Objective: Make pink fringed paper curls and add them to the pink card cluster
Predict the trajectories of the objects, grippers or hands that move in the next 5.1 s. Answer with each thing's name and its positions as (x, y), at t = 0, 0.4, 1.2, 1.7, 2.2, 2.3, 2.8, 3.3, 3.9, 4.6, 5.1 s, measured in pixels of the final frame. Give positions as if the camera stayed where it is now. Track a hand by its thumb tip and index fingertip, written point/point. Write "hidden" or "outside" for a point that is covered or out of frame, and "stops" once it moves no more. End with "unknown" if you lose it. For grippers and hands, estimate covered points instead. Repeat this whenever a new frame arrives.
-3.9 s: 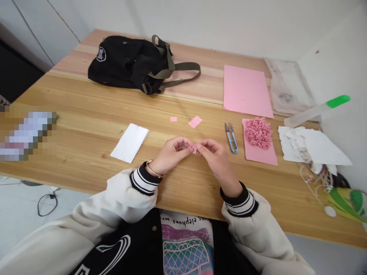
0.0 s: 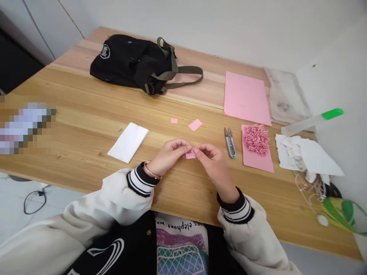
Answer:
left hand: (193, 147)/(191, 150) (196, 149)/(192, 150) (195, 151)/(192, 149) (195, 151)/(192, 151) (196, 154)/(193, 152) (196, 154)/(194, 151) (196, 151)/(192, 151) stops

